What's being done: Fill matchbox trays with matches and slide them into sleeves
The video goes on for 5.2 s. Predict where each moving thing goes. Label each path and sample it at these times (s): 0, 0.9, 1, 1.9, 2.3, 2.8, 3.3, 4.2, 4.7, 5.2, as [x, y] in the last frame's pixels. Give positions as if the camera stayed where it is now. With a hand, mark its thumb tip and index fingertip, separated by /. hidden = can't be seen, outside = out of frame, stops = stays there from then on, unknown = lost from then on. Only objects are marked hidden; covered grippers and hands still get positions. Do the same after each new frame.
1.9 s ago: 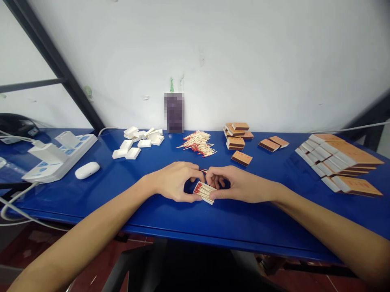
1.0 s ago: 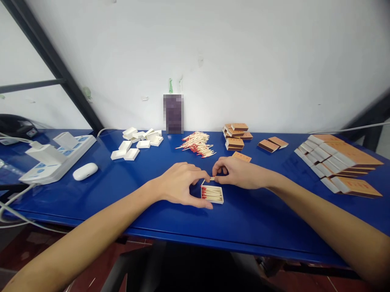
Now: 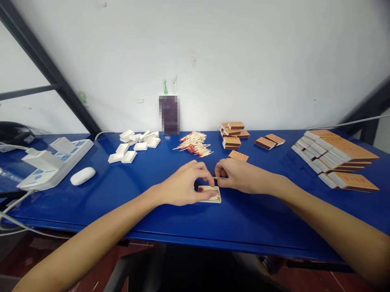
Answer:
white matchbox tray full of matches: [210, 195] [209, 194] [209, 195] [204, 188] [203, 190] [205, 190] [201, 186] [197, 182] stops
orange matchbox sleeve: [238, 157] [238, 157] [238, 157] hidden hidden [233, 162] [228, 165] [218, 182] [216, 179] [215, 180]
a few red-tipped matches: [214, 178] [225, 189] [226, 186] [205, 180] hidden hidden hidden hidden hidden hidden
left hand: [216, 193]/[214, 190] [210, 207]/[212, 185] [209, 211]/[220, 188] [205, 206]/[203, 178] [202, 199]/[197, 184] [218, 203]/[222, 178] [210, 192]/[210, 182] [201, 191]/[201, 181] [201, 190]/[204, 178] [202, 189]/[205, 180]
right hand: [218, 181]/[221, 181] [234, 189]/[240, 193] [235, 188]/[241, 191] [210, 179]/[212, 181] [218, 163]/[214, 161] [233, 164]/[231, 158] [228, 168]/[225, 161] [222, 191]/[208, 174] [220, 187]/[211, 174] [219, 186]/[210, 176]

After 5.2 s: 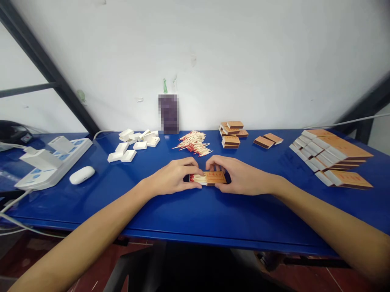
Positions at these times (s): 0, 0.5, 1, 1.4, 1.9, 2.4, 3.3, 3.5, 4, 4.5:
white matchbox tray full of matches: [199, 178] [199, 179] [197, 168] hidden hidden hidden hidden hidden hidden hidden
orange matchbox sleeve: [215, 178] [211, 180] [209, 170] [206, 174] [229, 169] [351, 174] stops
orange matchbox sleeve: [263, 142] [263, 142] [263, 142] [263, 142] [263, 142] [263, 142] [263, 142] [262, 140] [218, 181] [222, 174]
left hand: [203, 187]/[205, 178] [207, 191]/[211, 171] [200, 162]/[192, 176] [200, 163]/[193, 175] [190, 158]/[179, 171] [195, 160]/[181, 174] [190, 156]/[184, 163] [182, 151]/[182, 145] [157, 142]/[156, 135] [158, 147]/[155, 148]
right hand: [219, 184]/[210, 174] [213, 187]/[209, 178] [212, 178]/[208, 168] [203, 178]/[203, 171] [237, 175]/[221, 164] [371, 185]/[347, 173] [305, 169]/[308, 155] [262, 147]/[258, 135] [224, 188]/[218, 188] [223, 158]/[218, 157]

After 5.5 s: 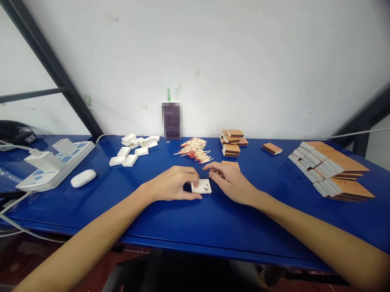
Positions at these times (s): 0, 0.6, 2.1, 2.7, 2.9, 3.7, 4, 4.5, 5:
small bunch of red-tipped matches: hidden hidden [203, 162] [204, 168] [204, 174] [206, 177] [202, 194] stops
left hand: [201, 199]/[194, 191] [197, 193]/[198, 194] [187, 169]/[184, 173] [193, 169]/[198, 162] [191, 169]/[196, 167] [194, 171]/[190, 178] [193, 181]/[197, 179] [195, 203]/[198, 191] [195, 197]/[196, 188]
right hand: [211, 173]/[202, 172] [210, 193]/[202, 181] [213, 169]/[203, 162] [208, 169]/[202, 172] [209, 174]/[204, 177] [210, 178]/[203, 179] [208, 195]/[197, 197] [208, 195]/[198, 193] [213, 194]/[209, 196]

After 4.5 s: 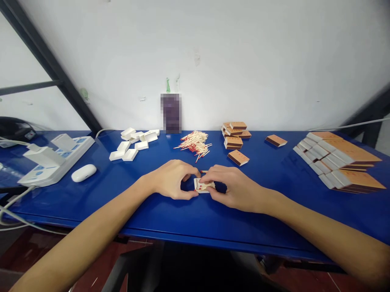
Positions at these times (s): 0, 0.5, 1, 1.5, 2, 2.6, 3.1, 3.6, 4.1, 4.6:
white matchbox tray with a dark mark: [204, 186] [204, 185] [202, 185] [202, 183] [203, 180] [202, 180] [202, 180] [202, 176] [205, 180] [206, 182]
left hand: [196, 196]/[199, 184] [196, 190]/[197, 182] [199, 196]/[197, 183] [196, 192]/[199, 180] [196, 188]/[200, 175] [195, 190]/[198, 177] [196, 188]/[200, 176] [196, 184]/[199, 173] [199, 188]/[201, 176] [200, 191]/[203, 178]
right hand: [209, 188]/[199, 186] [215, 187]/[211, 189] [210, 185]/[209, 189] [210, 185]/[211, 192] [213, 183]/[213, 187] [213, 184]/[215, 188] [211, 186]/[212, 189] [210, 181]/[208, 183] [206, 182]/[207, 183] [205, 185]/[209, 187]

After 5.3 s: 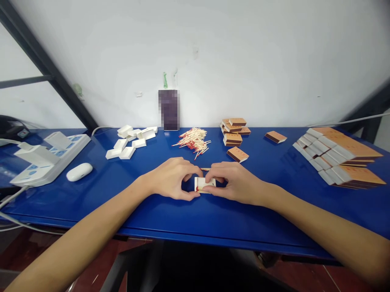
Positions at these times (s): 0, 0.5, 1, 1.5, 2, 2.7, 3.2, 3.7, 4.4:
white matchbox tray with a dark mark: [205, 185] [207, 186] [207, 186] [207, 186] [209, 184] [207, 195] stops
small bunch of red-tipped matches: [201, 189] [204, 190] [203, 191] [204, 191] [203, 189] [207, 200] stops
left hand: [198, 195]/[200, 182] [200, 195]/[200, 183] [199, 193]/[200, 184] [200, 192]/[204, 181] [201, 190]/[203, 180] [190, 164]/[195, 155] [194, 168]/[199, 157] [193, 165]/[195, 159] [190, 160]/[191, 154]
right hand: [205, 188]/[208, 186] [208, 185]/[210, 183] [206, 189]/[211, 184] [207, 187]/[210, 182] [205, 190]/[207, 178] [209, 169]/[207, 172] [209, 158]/[204, 153] [210, 158]/[202, 153] [209, 161]/[208, 165]

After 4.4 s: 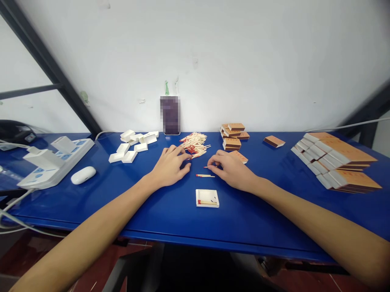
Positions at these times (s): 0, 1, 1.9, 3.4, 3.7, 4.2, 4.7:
pair of red-tipped matches: [205, 176] [205, 178] [217, 184] [204, 195] [205, 196] hidden hidden
single red-tipped match: hidden [194, 170] hidden [190, 162] [192, 160] [192, 164] [193, 164]
left hand: [191, 164]/[192, 158] [187, 172]/[187, 174] [195, 179]/[197, 180] [192, 165]/[193, 161] [190, 165]/[189, 162] [188, 164]/[188, 166] [187, 165]/[189, 166]
right hand: [209, 166]/[208, 169] [210, 178]/[210, 180] [228, 190]/[229, 189] [209, 198]/[212, 201] [211, 203]/[211, 200] [209, 209]/[202, 206] [208, 212]/[204, 200]

